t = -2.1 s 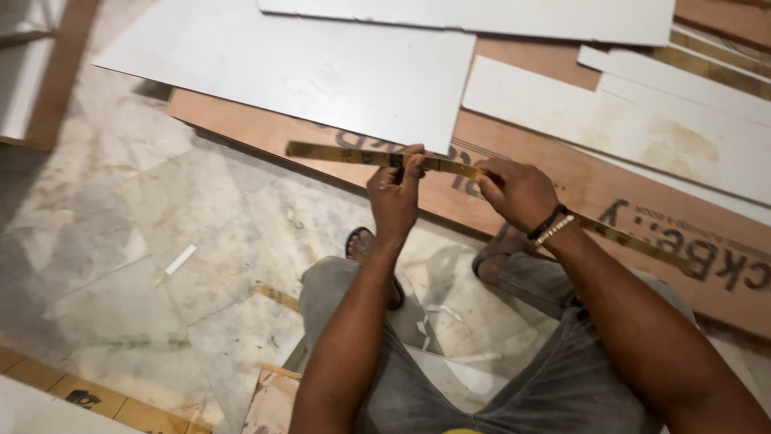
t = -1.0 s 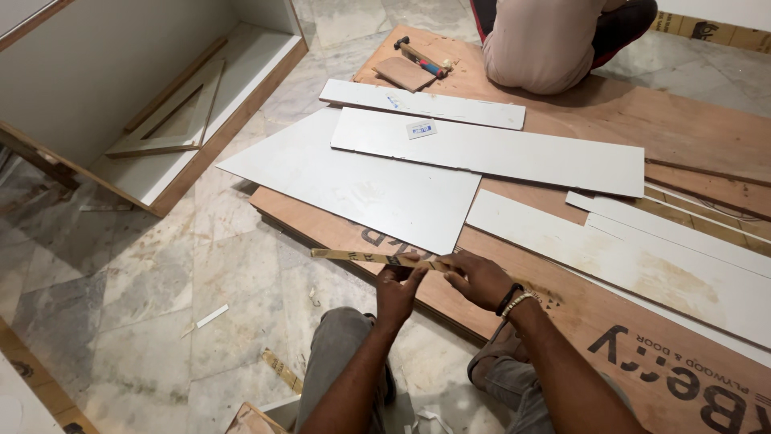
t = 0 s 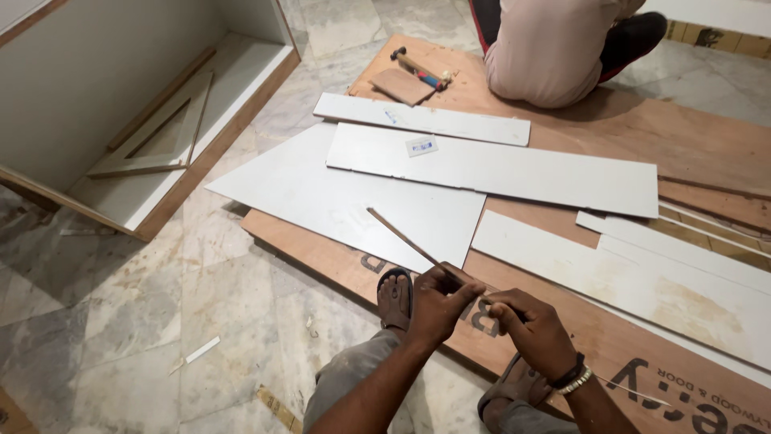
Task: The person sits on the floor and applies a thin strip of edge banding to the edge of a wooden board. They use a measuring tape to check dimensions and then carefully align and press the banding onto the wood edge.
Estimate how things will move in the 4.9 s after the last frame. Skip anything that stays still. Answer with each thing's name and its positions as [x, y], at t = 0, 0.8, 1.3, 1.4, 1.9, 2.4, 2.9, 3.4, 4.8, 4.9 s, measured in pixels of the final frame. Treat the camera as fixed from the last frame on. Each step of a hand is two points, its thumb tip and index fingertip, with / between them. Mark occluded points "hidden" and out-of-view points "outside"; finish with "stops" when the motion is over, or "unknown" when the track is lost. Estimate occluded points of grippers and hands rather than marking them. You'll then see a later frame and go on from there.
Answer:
thin white edge banding strip with brown printed back: [492, 299] [495, 302] [491, 301] [489, 303] [492, 308] [498, 302] [493, 295] [484, 289] [446, 263] [446, 263]
left hand: [481, 286]/[473, 286] [482, 286]/[488, 271] [478, 288]/[488, 275] [478, 287]/[488, 276] [481, 289]/[489, 276] [488, 293]/[493, 274] [492, 295]/[490, 281] [464, 273]/[458, 272] [473, 277]/[471, 274] [480, 284]/[478, 276]
right hand: [494, 306]/[488, 302] [500, 299]/[489, 309] [518, 321]/[571, 266] [539, 336]/[615, 280] [509, 316]/[527, 281] [494, 313]/[499, 298] [498, 309]/[494, 284] [500, 299]/[492, 284] [491, 290]/[488, 296] [492, 288]/[488, 297]

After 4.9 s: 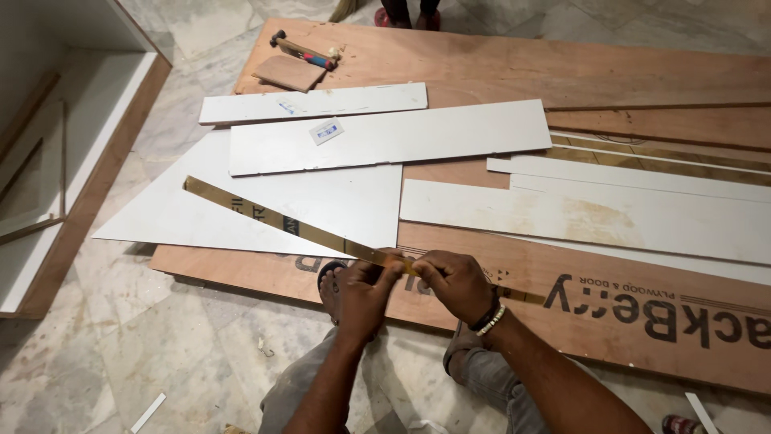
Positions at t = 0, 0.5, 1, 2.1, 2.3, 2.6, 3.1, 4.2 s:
thin white edge banding strip with brown printed back: [366, 253] [344, 274] [354, 237] [357, 244] [360, 246] [360, 247] [343, 247] [343, 238]
left hand: [403, 264]/[401, 256] [408, 269]/[400, 268] [410, 270]/[406, 252] [406, 262]/[400, 248] [395, 257]/[390, 243] [408, 265]/[403, 246] [405, 263]/[398, 244] [413, 266]/[405, 252]
right hand: [415, 264]/[416, 273] [420, 269]/[414, 269] [430, 262]/[424, 282] [420, 266]/[413, 257] [420, 270]/[417, 256] [422, 269]/[419, 260] [422, 269]/[421, 256] [423, 270]/[421, 266]

